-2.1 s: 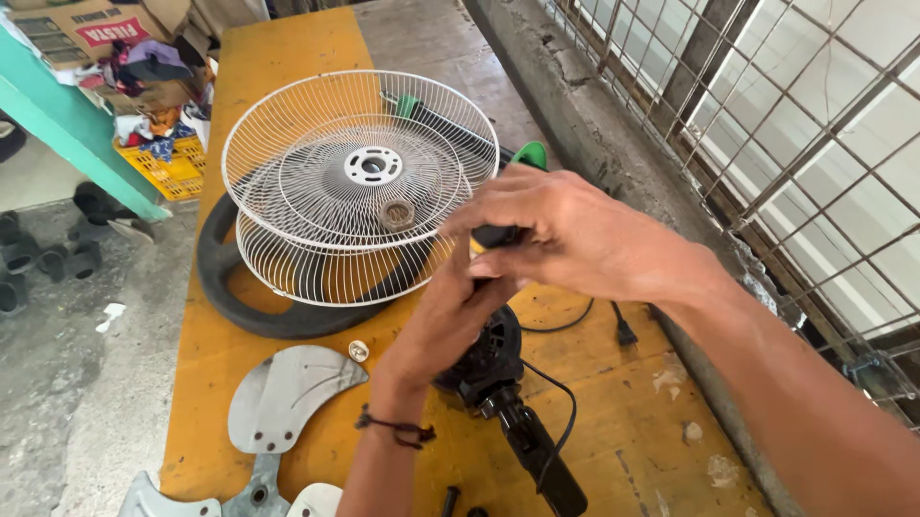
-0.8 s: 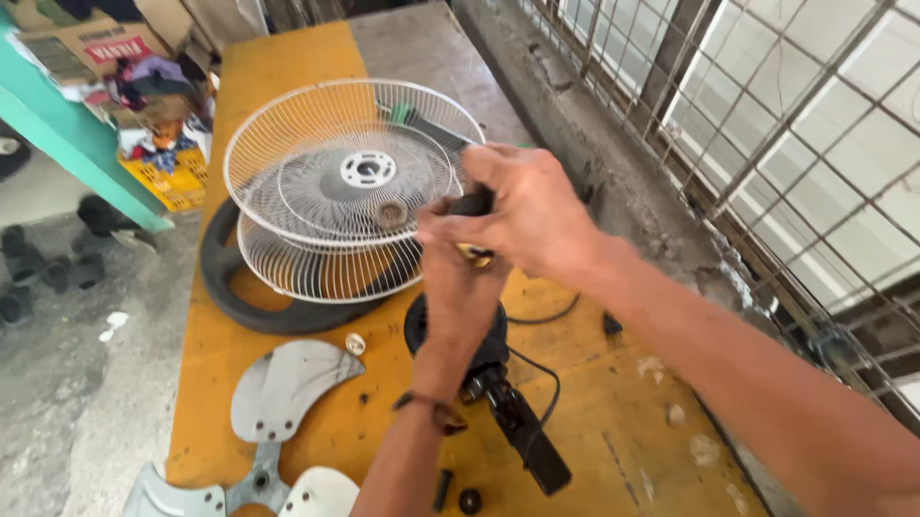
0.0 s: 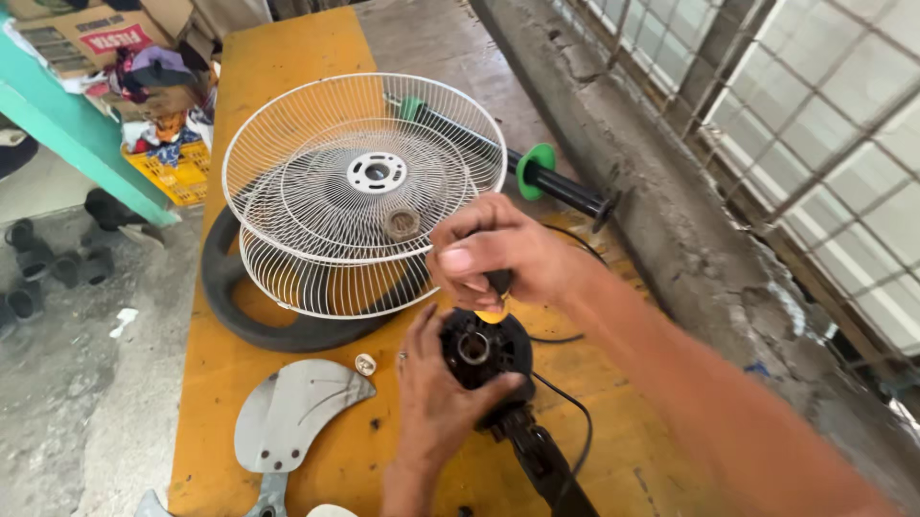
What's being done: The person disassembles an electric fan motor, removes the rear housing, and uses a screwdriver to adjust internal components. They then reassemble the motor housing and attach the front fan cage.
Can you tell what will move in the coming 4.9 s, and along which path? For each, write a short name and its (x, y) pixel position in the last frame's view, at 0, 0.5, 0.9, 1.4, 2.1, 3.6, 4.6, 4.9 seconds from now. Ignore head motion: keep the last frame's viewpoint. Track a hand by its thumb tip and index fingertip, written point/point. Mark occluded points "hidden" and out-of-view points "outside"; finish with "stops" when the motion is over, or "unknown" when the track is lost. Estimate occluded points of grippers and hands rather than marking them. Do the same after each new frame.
yellow and black screwdriver: (493, 302) (480, 280) (492, 294) (598, 267) (570, 326) stops
white wire fan guard with slotted hub: (374, 172) (374, 172) (374, 172) (374, 172) (368, 153) (464, 352) (468, 349) (471, 338)
left hand: (514, 380)/(443, 311) (515, 370)/(454, 306) (515, 373)/(456, 310) (397, 316)/(386, 302) (355, 248)/(363, 247) outside/(214, 487) (340, 516)/(247, 495) (476, 429)/(406, 334)
right hand: (458, 255)/(487, 280) (467, 276)/(484, 281) (471, 243)/(490, 276) (564, 181)/(574, 208) (484, 202)/(485, 225) (621, 210)/(593, 206) (573, 210)/(559, 205) (573, 218)/(560, 214)

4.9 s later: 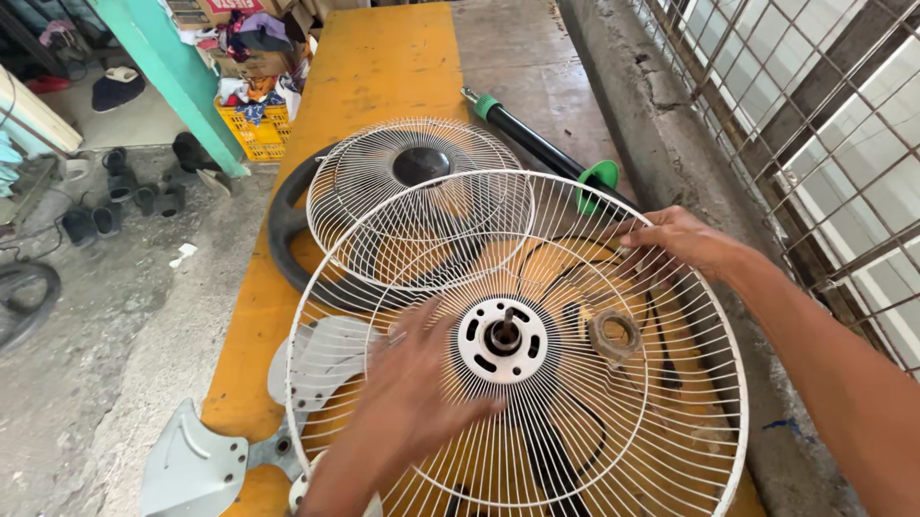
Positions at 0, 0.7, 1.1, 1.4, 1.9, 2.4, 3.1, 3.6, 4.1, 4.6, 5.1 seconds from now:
brownish plastic lock nut: (614, 333) (614, 333) (617, 334) (508, 328) (506, 330) (502, 335) (500, 340) (500, 333) (498, 332) (508, 329) (503, 334)
left hand: (498, 417)/(448, 317) (515, 404)/(479, 300) stops
right hand: (625, 244)/(612, 239) (644, 264)/(653, 218) (619, 372)/(584, 320) (525, 363)/(494, 309) (528, 369)/(513, 325) (531, 363)/(494, 327) (509, 362)/(477, 334) (506, 348)/(510, 315) (486, 347)/(534, 331) (523, 363)/(508, 330) (518, 361)/(529, 339)

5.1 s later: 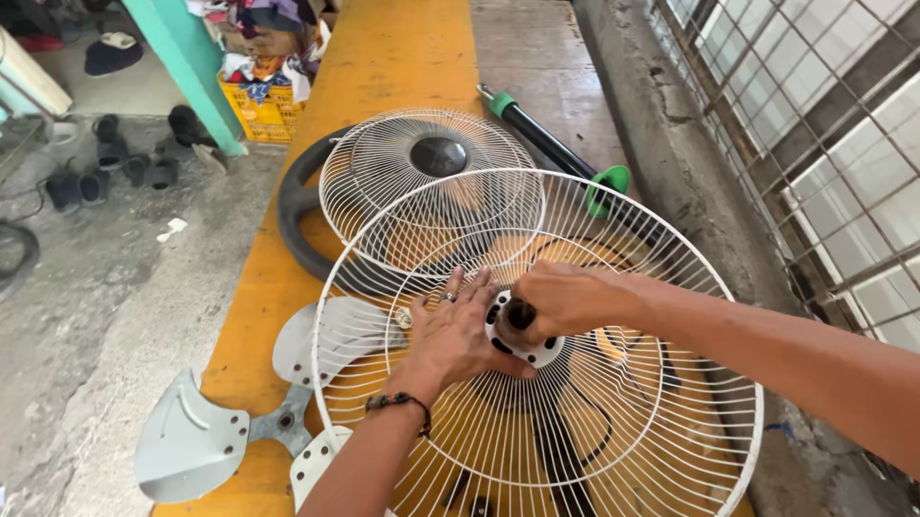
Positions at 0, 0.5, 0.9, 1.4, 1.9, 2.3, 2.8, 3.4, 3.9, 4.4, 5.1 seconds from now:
right hand: (531, 345)/(541, 325) (529, 335)/(515, 313) (542, 349)/(487, 318) (528, 347)/(497, 321) (519, 343)/(501, 315) (527, 349)/(500, 312) (526, 348)/(505, 316) (531, 342)/(526, 253) (518, 353)/(518, 317) (516, 353)/(533, 306) (555, 343)/(493, 317)

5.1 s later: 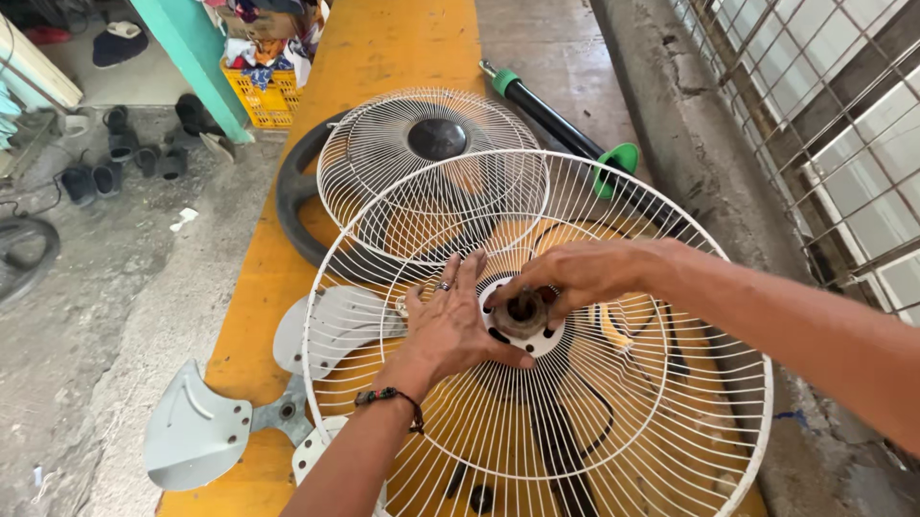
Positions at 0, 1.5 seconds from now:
right hand: (555, 332)/(492, 304) (510, 335)/(520, 289)

